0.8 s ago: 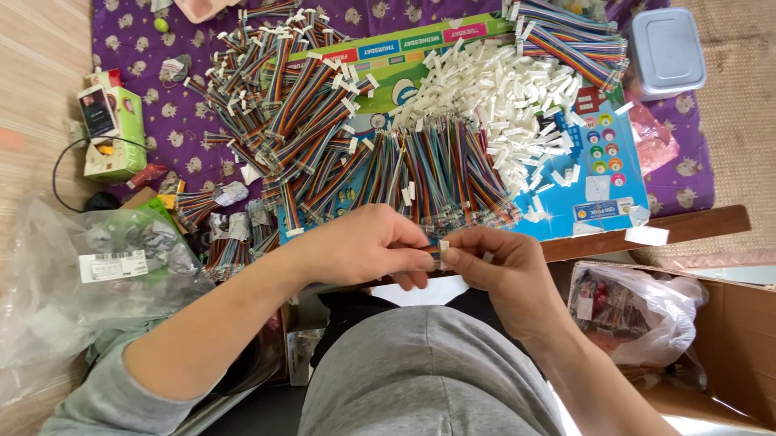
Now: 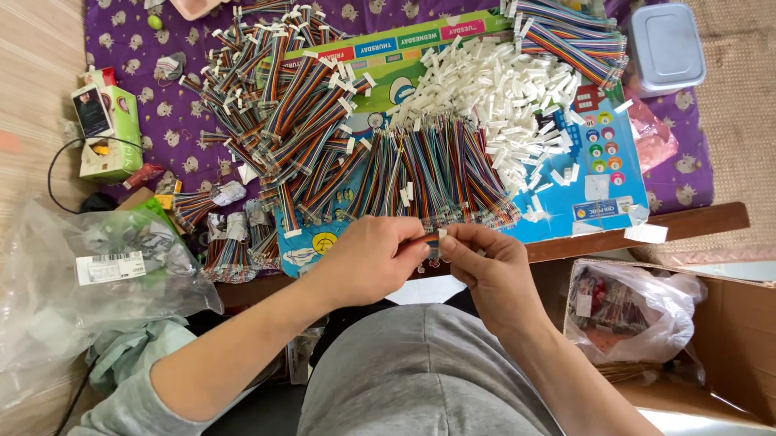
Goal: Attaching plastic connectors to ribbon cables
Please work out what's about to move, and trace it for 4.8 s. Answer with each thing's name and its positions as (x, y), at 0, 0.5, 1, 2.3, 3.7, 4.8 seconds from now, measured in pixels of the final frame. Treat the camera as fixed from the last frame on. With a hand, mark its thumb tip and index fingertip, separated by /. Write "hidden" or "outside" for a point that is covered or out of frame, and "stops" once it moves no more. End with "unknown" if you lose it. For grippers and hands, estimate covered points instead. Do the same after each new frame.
rainbow ribbon cable: hidden hidden (449, 177) (406, 265) (391, 287) (377, 277)
left hand: (426, 246)/(414, 261) (395, 172)/(399, 153) (440, 220)/(443, 213) (446, 226)/(448, 227) (439, 236)/(441, 242) (433, 264)/(434, 270)
right hand: (442, 241)/(440, 237) (423, 223)/(451, 216) (442, 226)/(441, 234) (458, 190)/(445, 202) (440, 200)/(430, 224) (443, 258)/(434, 240)

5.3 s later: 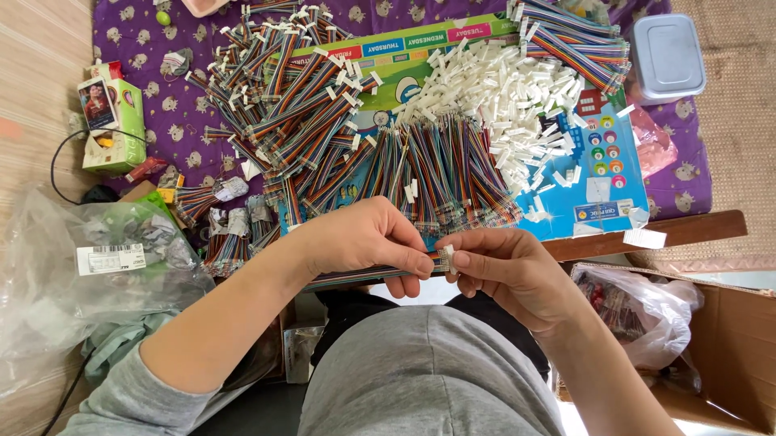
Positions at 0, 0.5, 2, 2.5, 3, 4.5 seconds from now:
rainbow ribbon cable: (367, 274) (368, 271) (364, 266) (365, 264) (366, 272) (324, 115)
white plastic connector: (449, 256) (450, 254) (448, 257) (445, 257) (440, 254) (353, 96)
left hand: (432, 272)/(428, 276) (431, 267)/(431, 273) (429, 268)/(432, 275) (426, 264)/(429, 271) (427, 267)/(427, 276) (322, 127)/(316, 106)
right hand: (458, 260)/(445, 246) (459, 259)/(447, 244) (455, 263)/(444, 251) (446, 263)/(439, 244) (429, 261)/(432, 250) (588, 162)/(588, 153)

